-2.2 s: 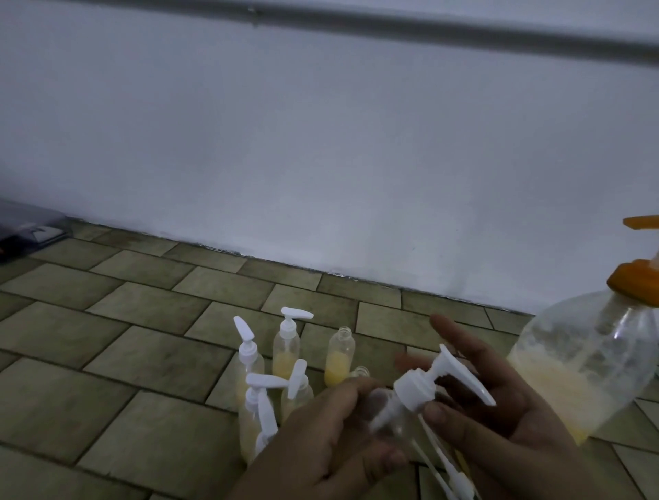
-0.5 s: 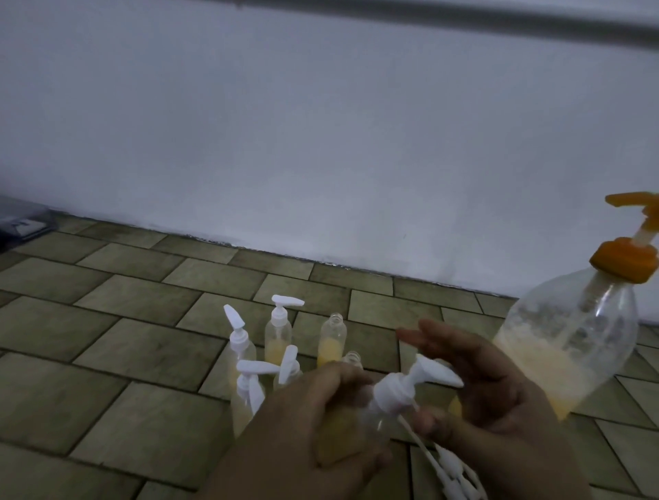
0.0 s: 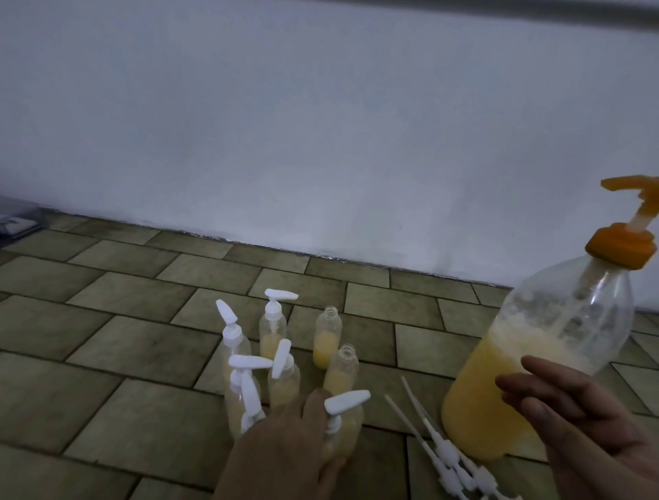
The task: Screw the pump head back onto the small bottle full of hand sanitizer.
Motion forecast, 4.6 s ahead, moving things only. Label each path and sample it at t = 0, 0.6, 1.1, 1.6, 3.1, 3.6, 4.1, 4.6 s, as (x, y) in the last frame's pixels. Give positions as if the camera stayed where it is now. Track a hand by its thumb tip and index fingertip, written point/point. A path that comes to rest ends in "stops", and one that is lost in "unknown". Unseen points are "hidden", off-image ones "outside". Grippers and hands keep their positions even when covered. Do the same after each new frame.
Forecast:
small clear bottle: (350, 428) (350, 428) (350, 428) (350, 428) (375, 434) (364, 422) (384, 434) (379, 415)
white pump head: (337, 398) (305, 408) stops
white pump head: (450, 480) (450, 480) (450, 480) outside (542, 481) (572, 488) (528, 456) (409, 379)
right hand: (562, 459)/(512, 357) (480, 440)/(484, 408) outside/(448, 486) outside/(433, 486) (513, 433)/(516, 404) (537, 437)/(523, 406) (507, 413)/(474, 383) (405, 350)/(392, 286)

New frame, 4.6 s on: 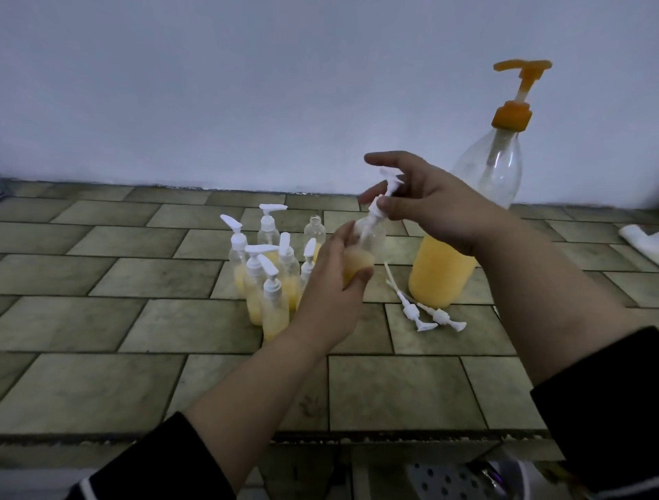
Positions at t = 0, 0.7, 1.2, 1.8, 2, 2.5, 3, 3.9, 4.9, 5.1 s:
small clear bottle: (362, 250) (364, 262) (369, 265) (366, 274) (365, 274) (354, 297) stops
small clear bottle: (314, 235) (314, 235) (314, 235) (314, 235) (314, 235) (314, 235) (317, 244) (318, 167) (343, 169) (336, 176)
white pump head: (379, 206) (373, 222) (376, 228) (367, 242) (369, 241) (357, 262) stops
white pump head: (411, 311) (411, 311) (411, 311) (411, 311) (411, 311) (411, 311) (411, 311) (430, 185) (360, 142) (354, 141)
left hand: (370, 265)/(356, 218) (379, 272)/(364, 236) (383, 273)/(368, 238) (372, 281)/(357, 248) (377, 285)/(351, 242) (302, 184)/(315, 166) (311, 242)/(324, 220) (323, 152)/(315, 151) (365, 178)/(343, 143) (355, 179)/(345, 150)
right hand: (375, 202)/(362, 161) (366, 223)/(372, 199) (368, 232)/(373, 207) (361, 241)/(366, 236) (364, 242)/(368, 237) (355, 266)/(352, 259) (406, 251)/(401, 235) (426, 183)/(424, 166) (351, 127)/(354, 125) (347, 138)/(354, 119)

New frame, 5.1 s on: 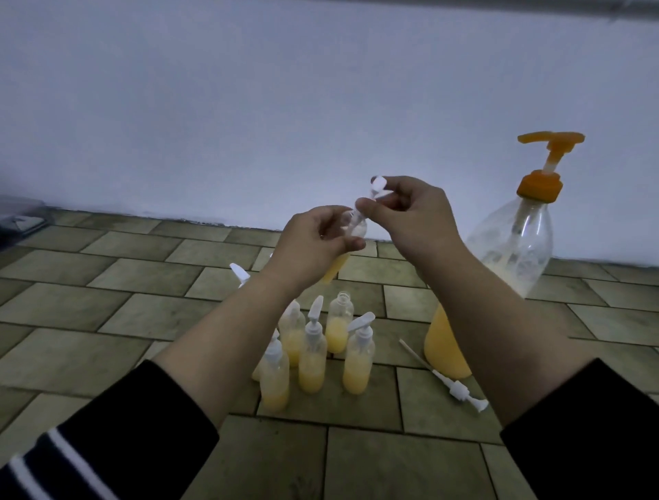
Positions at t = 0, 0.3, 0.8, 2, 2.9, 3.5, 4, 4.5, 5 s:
small clear bottle: (343, 244) (344, 248) (347, 254) (326, 284) (330, 304) stops
small clear bottle: (338, 324) (338, 324) (338, 324) (338, 324) (338, 324) (336, 324) (354, 261) (340, 253) (370, 249)
white pump head: (366, 206) (367, 203) (372, 211) (341, 249) (332, 265) stops
white pump head: (459, 391) (459, 391) (459, 391) (459, 391) (459, 391) (449, 389) (464, 317) (462, 231) (394, 215)
left hand: (366, 240)/(358, 210) (365, 237)/(360, 208) (368, 244)/(363, 217) (348, 279)/(345, 256) (326, 245)/(319, 248) (348, 320)/(342, 306) (360, 251)/(355, 232) (368, 246)/(346, 222) (390, 252)/(381, 210)
right hand: (358, 201)/(368, 181) (361, 204)/(373, 185) (360, 207)/(379, 184) (426, 257)/(423, 245) (438, 368)/(439, 360) (448, 384)/(447, 374) (452, 322)/(461, 310) (455, 232)/(449, 214) (374, 216)/(387, 205)

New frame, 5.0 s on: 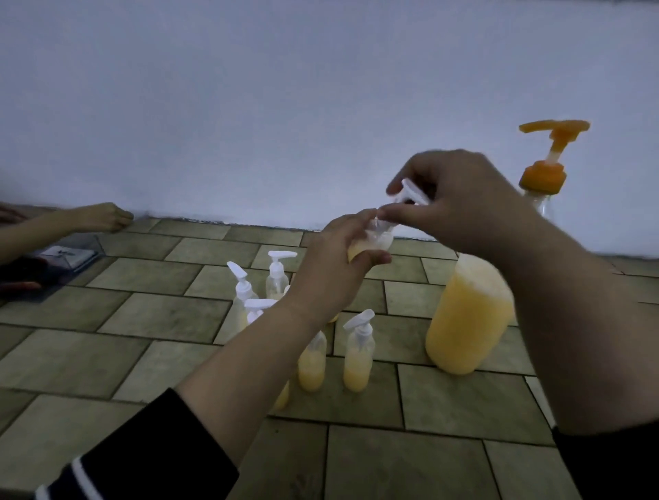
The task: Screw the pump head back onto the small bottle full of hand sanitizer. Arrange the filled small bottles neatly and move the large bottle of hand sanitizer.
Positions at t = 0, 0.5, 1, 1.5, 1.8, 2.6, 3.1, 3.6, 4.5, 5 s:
small clear bottle: (332, 312) (332, 312) (332, 312) (332, 312) (332, 312) (332, 312) (332, 312) (332, 312) (332, 312) (328, 293)
small clear bottle: (369, 244) (366, 253) (358, 261) (351, 263) (355, 266) (367, 299) (363, 314) (363, 300) (317, 266) (317, 266)
small clear pump bottle: (242, 309) (242, 309) (242, 309) (242, 309) (242, 309) (242, 309) (247, 311) (243, 288) (288, 254) (288, 254)
white pump head: (393, 209) (387, 204) (377, 209) (371, 215) (372, 217) (373, 272) (368, 294) (370, 273) (322, 246) (322, 246)
left hand: (390, 248)/(381, 205) (388, 233)/(381, 211) (384, 237)/(377, 221) (381, 242)/(373, 234) (383, 241)/(371, 239) (219, 212)/(219, 201) (246, 343)/(243, 312) (248, 307)/(245, 290) (289, 286)/(288, 281) (281, 313)/(285, 292)
right hand: (373, 210)/(386, 199) (388, 197)/(391, 174) (376, 209)/(385, 181) (365, 216)/(369, 207) (361, 209)/(373, 206) (369, 273)/(371, 262) (363, 321)/(362, 290) (360, 309)/(365, 283) (336, 290)/(325, 271) (322, 309)/(331, 288)

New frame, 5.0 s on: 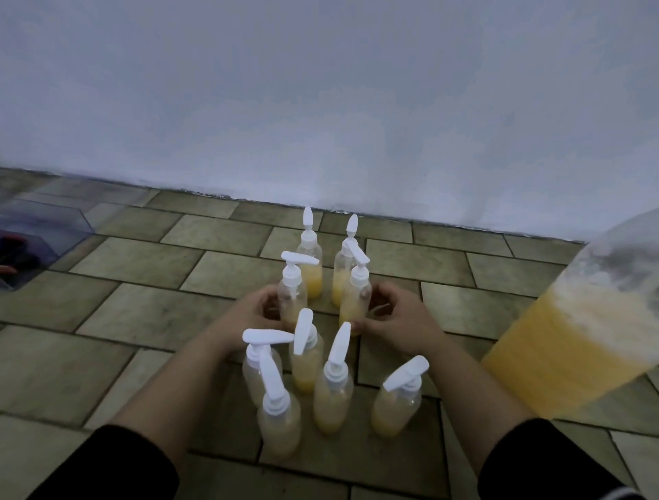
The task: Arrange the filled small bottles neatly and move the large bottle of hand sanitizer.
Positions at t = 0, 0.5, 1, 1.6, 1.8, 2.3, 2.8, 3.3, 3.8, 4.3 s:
small clear bottle: (333, 403) (333, 403) (333, 403) (333, 403) (333, 403) (333, 403) (333, 403) (344, 395) (378, 313) (382, 309)
small clear bottle: (395, 408) (395, 408) (395, 408) (396, 397) (386, 347) (313, 294) stops
small clear bottle: (354, 303) (377, 280) stops
small clear pump bottle: (292, 303) (281, 269) stops
small clear pump bottle: (258, 379) (258, 379) (258, 379) (260, 373) (248, 349) (272, 293) stops
small clear pump bottle: (306, 363) (306, 363) (306, 363) (306, 363) (306, 363) (306, 363) (306, 363) (326, 351) (326, 335) (247, 324)
white pump head: (336, 370) (336, 370) (336, 370) (336, 370) (336, 370) (336, 370) (336, 370) (350, 365) (386, 276) (383, 278)
white pump head: (410, 381) (410, 381) (410, 381) (416, 357) (401, 311) (316, 264) stops
white pump head: (359, 274) (385, 246) stops
left hand: (294, 324)/(300, 299) (290, 285)/(281, 263) (231, 319)/(243, 290) (252, 403)/(273, 359) (243, 372)/(254, 337) (282, 307)/(269, 285) (271, 375)/(289, 341) (322, 372)/(334, 342) (332, 361)/(333, 323) (268, 342)/(251, 320)
right hand: (346, 324)/(357, 295) (367, 286)/(378, 271) (426, 341)/(413, 304) (389, 417)/(390, 365) (372, 357)/(383, 319) (308, 308)/(317, 285) (374, 375)/(354, 337) (335, 418)/(340, 378) (366, 320)/(380, 304) (370, 317)/(389, 299)

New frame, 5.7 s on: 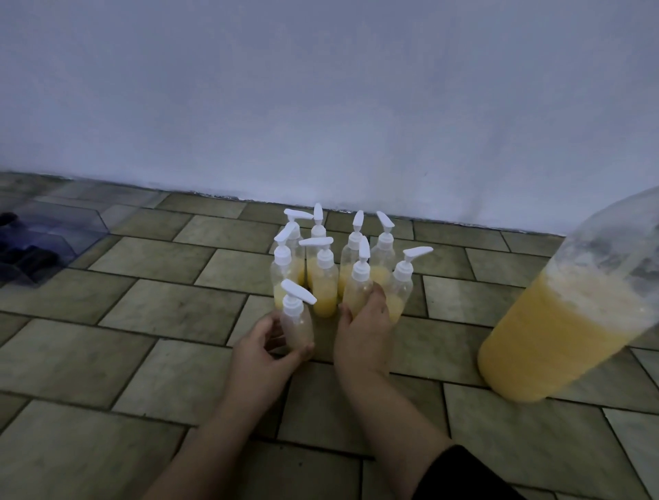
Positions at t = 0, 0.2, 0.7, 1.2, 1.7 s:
large bottle with orange pump: (584, 299) (584, 299) (584, 299) (584, 299) (571, 289)
small clear pump bottle: (298, 330) (302, 326) (321, 323) (335, 327) (335, 327)
left hand: (313, 348)/(297, 314) (316, 346)/(302, 311) (332, 338)/(318, 306) (364, 351)/(336, 327) (615, 330)/(555, 241)
right hand: (345, 300)/(375, 277) (343, 294)/(378, 271) (399, 370)/(412, 339) (520, 387)/(594, 354) (495, 385)/(521, 341)

